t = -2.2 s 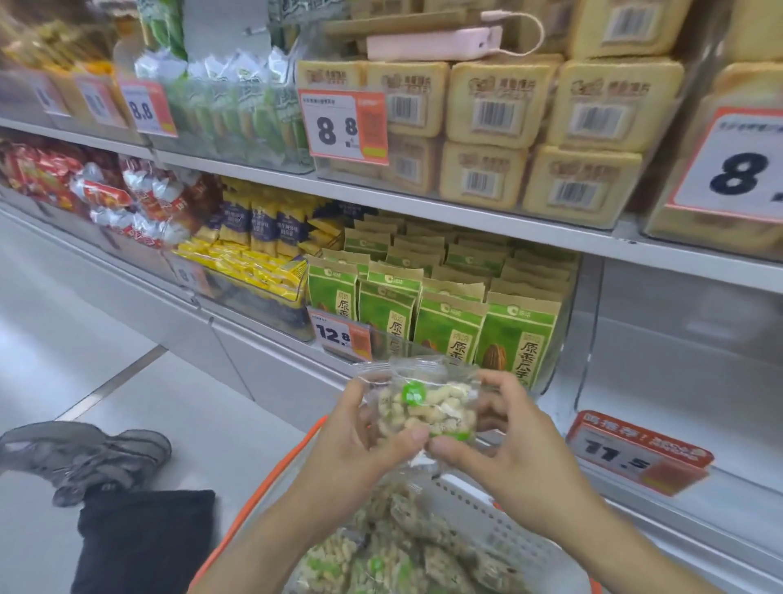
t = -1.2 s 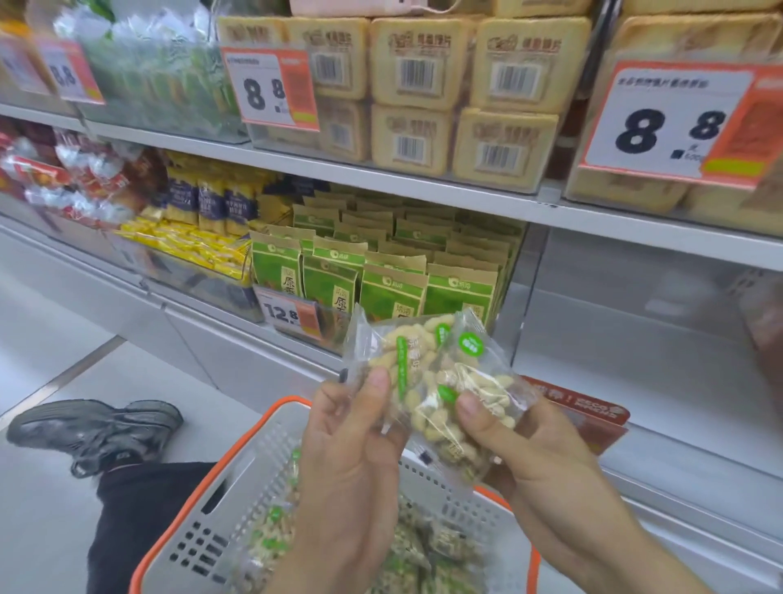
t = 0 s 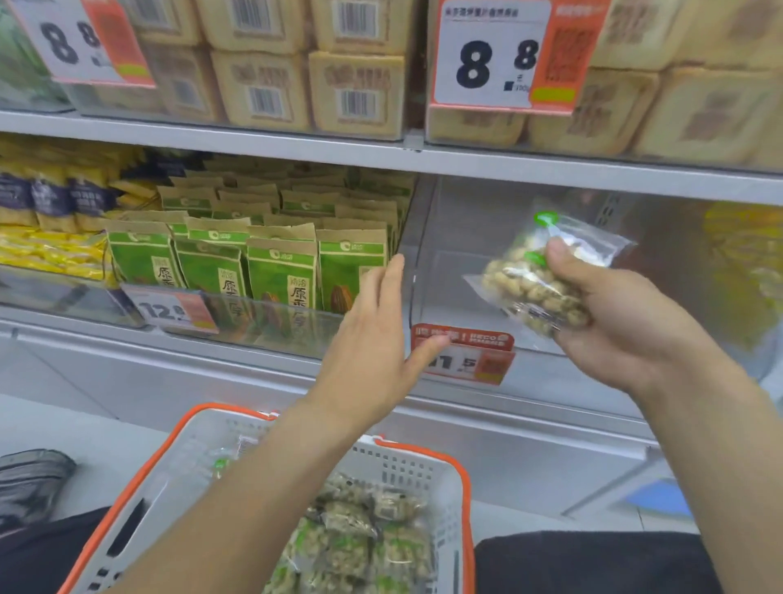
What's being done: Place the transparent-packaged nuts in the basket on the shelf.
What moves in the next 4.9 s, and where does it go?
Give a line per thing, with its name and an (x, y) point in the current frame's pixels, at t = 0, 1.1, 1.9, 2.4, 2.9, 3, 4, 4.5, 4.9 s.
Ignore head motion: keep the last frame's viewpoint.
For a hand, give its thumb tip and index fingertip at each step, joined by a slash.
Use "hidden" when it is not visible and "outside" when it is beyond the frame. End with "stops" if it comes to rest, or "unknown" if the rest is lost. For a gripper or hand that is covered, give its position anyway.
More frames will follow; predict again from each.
clear nut packet with green label: (538, 289) (449, 242) (444, 239) stops
pair of clear nut packets: hidden hidden hidden hidden (277, 548) (276, 550) (250, 548) (177, 491) (225, 484)
left hand: (450, 330)/(400, 253) (417, 333)/(400, 325) (416, 340)/(401, 329) (384, 341)/(377, 320) outside/(249, 577) outside/(249, 570) (225, 539)/(226, 541) (183, 499)/(183, 474) (232, 506)/(226, 454)
right hand: (538, 249)/(509, 262) (430, 243)/(463, 227) (442, 233)/(473, 228) (464, 260)/(477, 249) (326, 530)/(339, 529) (326, 563)/(350, 516) (267, 565)/(275, 553) (197, 564)/(177, 529) (227, 497)/(225, 416)

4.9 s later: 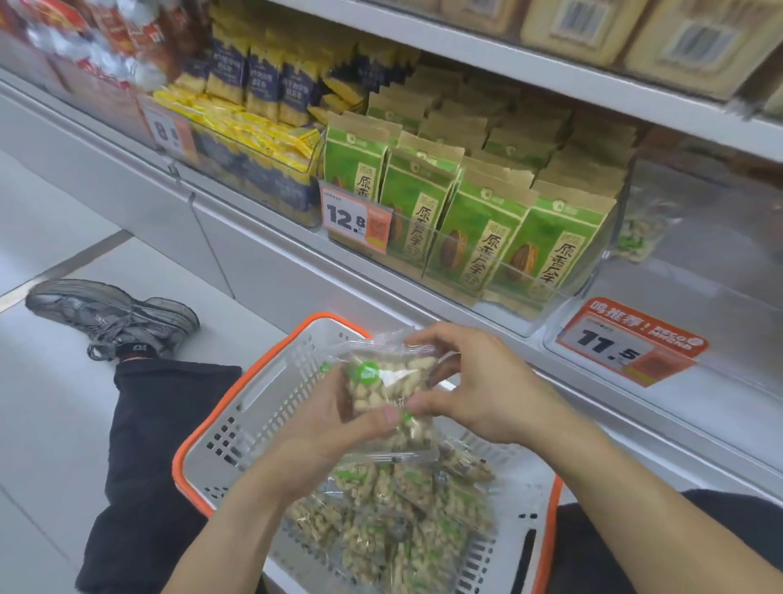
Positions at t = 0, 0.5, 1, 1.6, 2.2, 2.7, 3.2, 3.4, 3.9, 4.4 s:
pair of clear nut packets: (389, 394) (476, 357) (723, 259) (621, 267) (623, 260) (635, 249) stops
pair of clear nut packets: hidden hidden hidden hidden hidden hidden hidden hidden (384, 488) (382, 431)
left hand: (405, 417)/(386, 368) (476, 404)/(468, 345) (614, 333)/(591, 236) (612, 333)/(576, 268) (605, 334)/(572, 271) (608, 335)/(583, 269) (404, 460)/(378, 447) (384, 474)/(366, 449) (388, 495)/(339, 451) (375, 408)/(369, 393)
right hand: (398, 408)/(400, 335) (493, 394)/(476, 287) (713, 291)/outside (633, 263)/(651, 223) (630, 253)/(700, 224) (700, 235)/(715, 224) (455, 421)/(460, 405) (436, 475)/(439, 443) (480, 470)/(464, 470) (394, 408)/(406, 394)

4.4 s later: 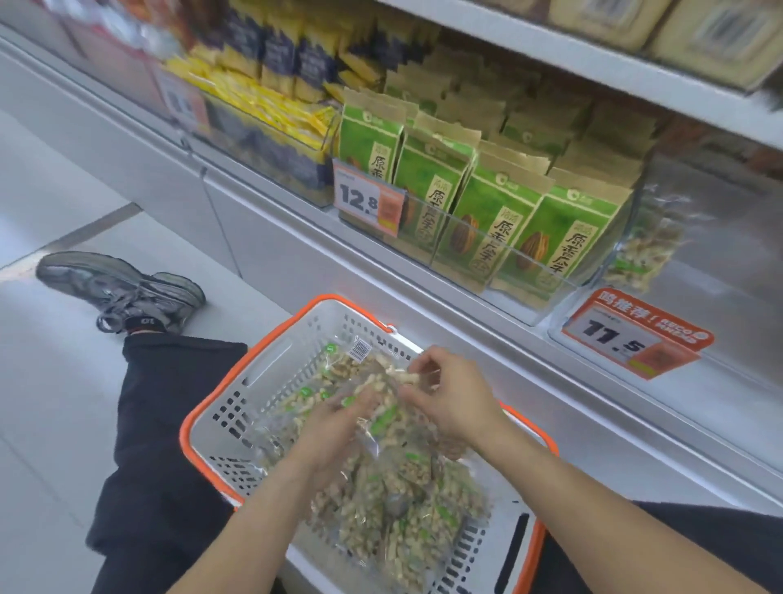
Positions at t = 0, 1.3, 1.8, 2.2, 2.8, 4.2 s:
pair of clear nut packets: (385, 410) (539, 363) (741, 269) (644, 269) (633, 280) (636, 277)
left hand: (379, 387)/(373, 374) (518, 403)/(511, 309) (584, 306)/(589, 251) (560, 316)/(579, 283) (553, 316)/(583, 280) (326, 426)/(316, 392)
right hand: (398, 389)/(411, 375) (542, 416)/(518, 298) (698, 301)/(761, 238) (637, 271)/(678, 225) (629, 284)/(684, 259) (406, 415)/(402, 394)

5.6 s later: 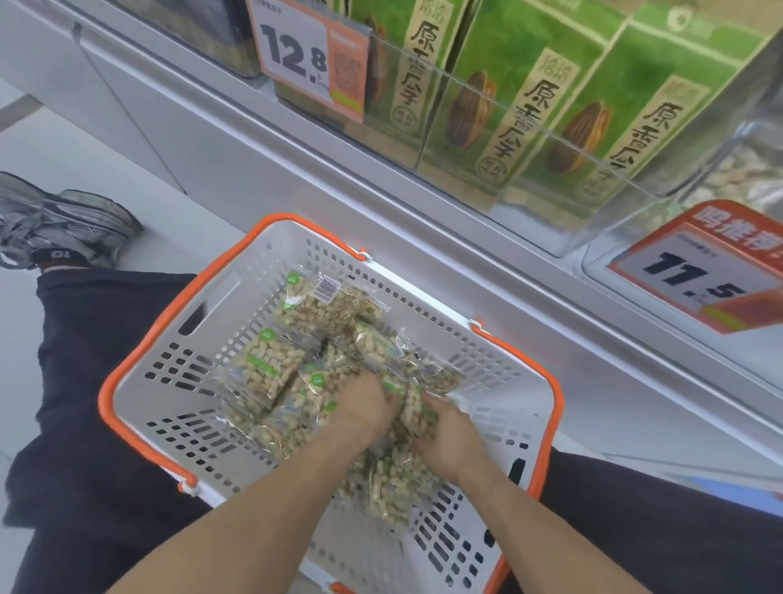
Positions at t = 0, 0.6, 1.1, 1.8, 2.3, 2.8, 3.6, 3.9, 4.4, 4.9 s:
pair of clear nut packets: (404, 402) (356, 400) (307, 346) (614, 317) outside (765, 209) (737, 201) (751, 196) stops
left hand: (395, 392)/(373, 392) (356, 427)/(335, 404) (297, 353)/(305, 317) (542, 381)/(644, 192) (746, 239)/(778, 96) (672, 242)/(707, 146) (673, 250)/(705, 150) (666, 245)/(728, 152) (342, 397)/(334, 371) (335, 391)/(317, 349)
right hand: (411, 442)/(414, 399) (374, 444)/(373, 390) (322, 428)/(281, 309) (659, 497)/(603, 180) outside outside (777, 243)/outside outside (442, 364)/(453, 348) (371, 378)/(375, 340)

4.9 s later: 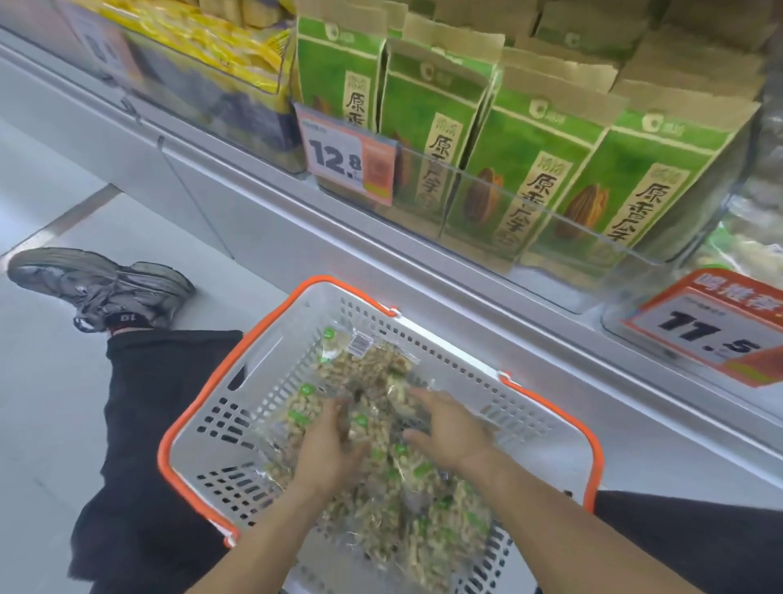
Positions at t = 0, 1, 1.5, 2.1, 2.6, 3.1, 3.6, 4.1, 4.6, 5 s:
pair of clear nut packets: (382, 419) (384, 421) (371, 421) (457, 358) outside outside outside outside outside outside
left hand: (369, 444)/(351, 402) (365, 431)/(338, 421) (372, 419)/(342, 415) (456, 396)/(421, 306) outside (765, 324)/(695, 201) (728, 315)/(654, 205) (729, 319)/(658, 205) (749, 322)/(687, 207) (421, 425)/(410, 402)
right hand: (404, 431)/(406, 392) (414, 418)/(436, 405) (368, 448)/(393, 414) (440, 436)/(484, 236) outside outside outside outside outside (523, 397)/(535, 399)

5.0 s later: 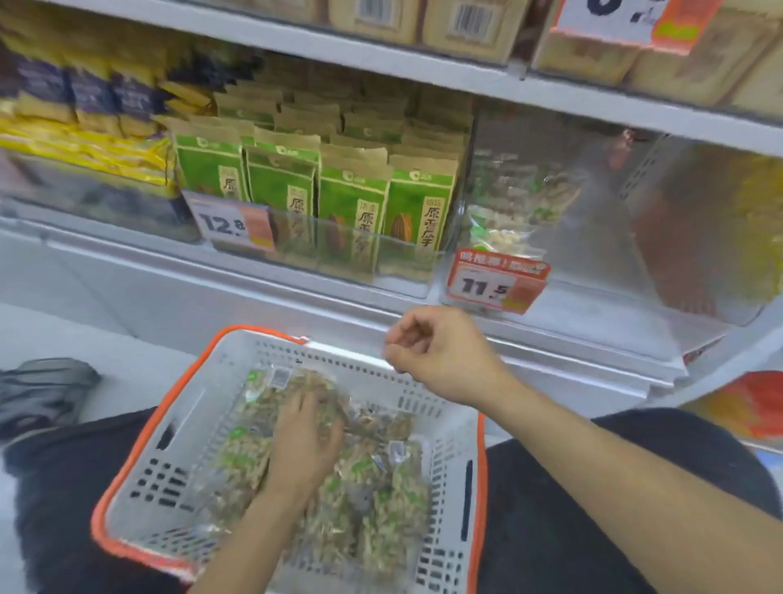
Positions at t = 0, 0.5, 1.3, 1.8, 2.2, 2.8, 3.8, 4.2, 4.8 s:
pair of clear nut packets: hidden hidden (358, 465) (300, 422) (317, 360) (501, 229) (561, 218) (554, 222) (551, 209)
left hand: (340, 413)/(330, 400) (319, 508)/(308, 500) (358, 483)/(344, 483) (303, 431)/(299, 417) (327, 362)/(321, 371) (481, 201)/(461, 220) (483, 283)/(457, 202) (485, 279)/(454, 202) (484, 277)/(453, 203)
right hand: (387, 351)/(392, 347) (375, 509)/(402, 456) (349, 499)/(369, 453) (327, 449)/(325, 395) (312, 418)/(320, 328) (495, 265)/(519, 210) (545, 232)/(572, 214) (536, 223)/(571, 203) (527, 243)/(555, 187)

